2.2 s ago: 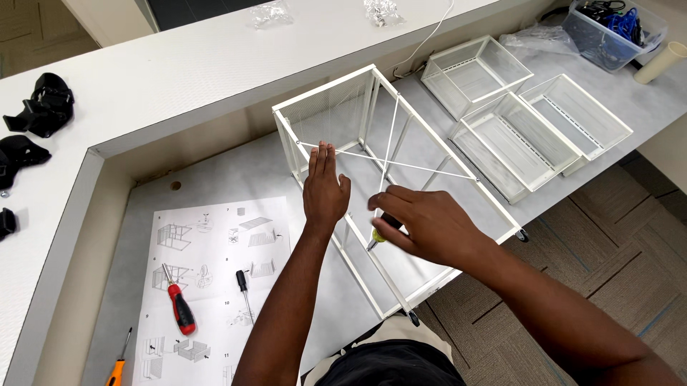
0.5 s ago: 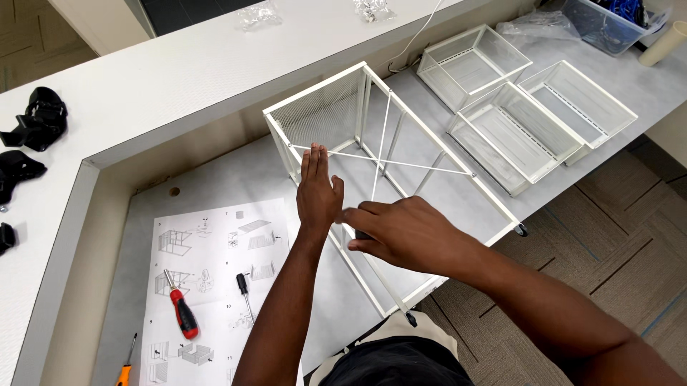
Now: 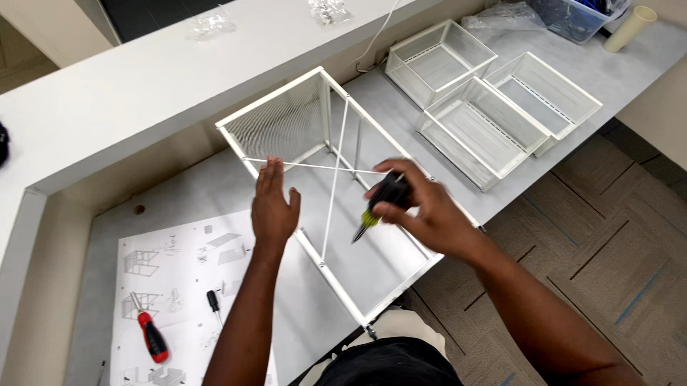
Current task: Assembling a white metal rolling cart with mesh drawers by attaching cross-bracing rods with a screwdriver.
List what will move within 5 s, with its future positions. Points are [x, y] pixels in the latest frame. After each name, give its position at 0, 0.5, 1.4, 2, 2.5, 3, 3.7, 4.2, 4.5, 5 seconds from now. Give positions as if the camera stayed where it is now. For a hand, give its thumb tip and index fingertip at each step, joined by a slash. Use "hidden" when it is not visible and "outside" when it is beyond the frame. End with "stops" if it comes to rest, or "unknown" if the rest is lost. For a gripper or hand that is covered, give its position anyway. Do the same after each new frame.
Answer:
black and yellow screwdriver: [381, 204] [475, 139] [472, 141] [468, 137] [461, 137] [468, 141] [462, 144] stops
left hand: [292, 191]/[279, 160] [414, 193]/[415, 176] [413, 191]/[420, 170] [412, 191]/[420, 170] [414, 190]/[420, 170] [413, 190]/[418, 171] [416, 189]/[420, 170] [417, 187]/[421, 169] [417, 186]/[421, 170] [411, 189]/[420, 170]
right hand: [375, 210]/[376, 166] [471, 142]/[478, 111] [477, 144]/[464, 121] [456, 139]/[453, 116] [452, 141]/[457, 117] [456, 142]/[458, 120] [465, 135]/[460, 113] [457, 135]/[460, 115] [459, 143]/[452, 121] [452, 132]/[449, 126]

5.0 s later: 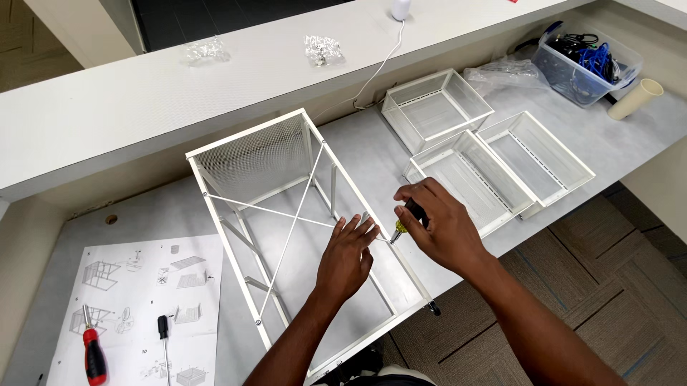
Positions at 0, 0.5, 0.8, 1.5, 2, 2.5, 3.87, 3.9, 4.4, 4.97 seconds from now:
white metal cart frame: [302, 237] [302, 237] [302, 237] [302, 237] [302, 237] [302, 237] [297, 238] [297, 238] [316, 234] [322, 205]
black and yellow screwdriver: [407, 219] [410, 220] [410, 222] [408, 223] [408, 222] [407, 217] [405, 224] [405, 225] [419, 231] [444, 223]
left hand: [366, 249]/[380, 229] [367, 249]/[380, 230] [367, 249]/[380, 230] [368, 249]/[381, 229] [367, 249]/[380, 229] [367, 248]/[380, 228] [222, 221]/[216, 221] [221, 220]/[216, 220] [232, 226]/[231, 228] [253, 221]/[232, 238]
right hand: [399, 207]/[397, 199] [406, 211]/[409, 197] [407, 221]/[410, 203] [402, 227]/[396, 202] [399, 229]/[397, 196] [392, 223]/[408, 200] [371, 197]/[369, 192] [367, 198]/[365, 193] [386, 213]/[380, 202] [420, 224]/[417, 209]

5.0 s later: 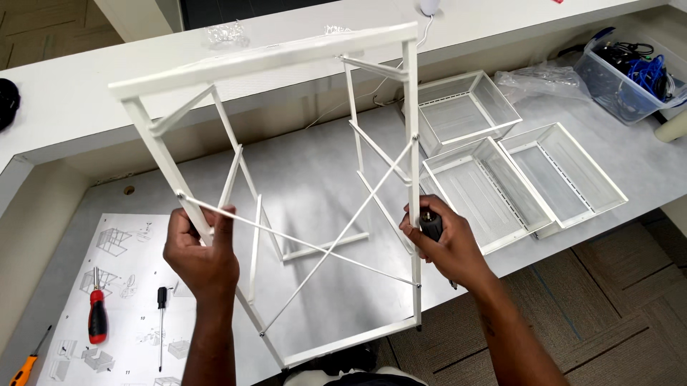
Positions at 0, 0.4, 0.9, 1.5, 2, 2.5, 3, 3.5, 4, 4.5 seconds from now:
white metal cart frame: [306, 198] [314, 174] [325, 173] [328, 160] [329, 168] [327, 168] [331, 168] [345, 179] [343, 193] [325, 226]
black and yellow screwdriver: [434, 231] [427, 238] [436, 246] [426, 234] [426, 242] [453, 242] [471, 212] [484, 243] [496, 296] outside
left hand: [233, 206]/[213, 220] [251, 229]/[242, 244] [278, 257]/[262, 258] [274, 227]/[271, 244] [282, 248]/[273, 240] [196, 260]/[208, 235] [246, 215]/[244, 186] [253, 256]/[240, 216] [210, 288]/[208, 244] [152, 249]/[182, 227]
right hand: [408, 229]/[408, 213] [402, 236]/[405, 227] [412, 241]/[416, 236] [408, 223]/[411, 221] [408, 233]/[410, 229] [452, 211]/[450, 220] [462, 161]/[442, 165] [480, 206]/[460, 195] [470, 306]/[458, 265] outside/[386, 335]

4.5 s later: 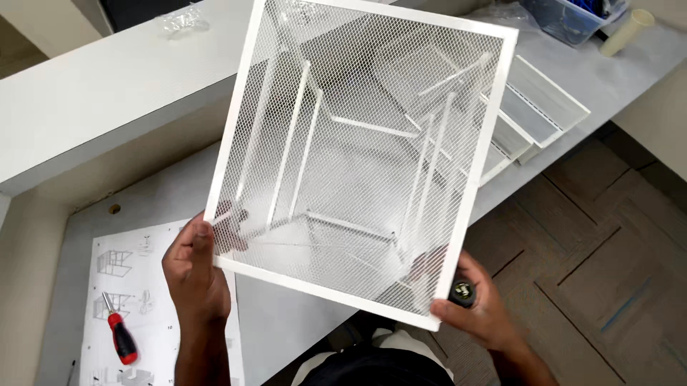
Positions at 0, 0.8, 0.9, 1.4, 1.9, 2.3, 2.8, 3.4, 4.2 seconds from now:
white metal cart frame: [354, 172] [297, 196] [290, 192] [280, 177] [304, 165] [320, 156] [314, 147] [292, 140] [285, 121]
black and yellow screwdriver: [463, 292] [280, 346] [294, 347] [408, 268] [386, 296] [334, 316] [264, 281] [296, 235] [415, 174]
left hand: [203, 222]/[218, 202] [235, 321]/[205, 289] [193, 296]/[187, 283] [120, 245]/[119, 247] [103, 148]/[134, 145] [127, 112]/[142, 98] [148, 102]/[152, 75] [174, 194]/[213, 200] [230, 210]/[251, 206]
right hand: [432, 307]/[431, 256] [247, 349]/[255, 332] [263, 343]/[267, 330] [382, 253]/[388, 227] [358, 281]/[360, 268] [313, 303]/[320, 295] [253, 269]/[262, 271] [281, 228]/[279, 219] [397, 139]/[396, 138]

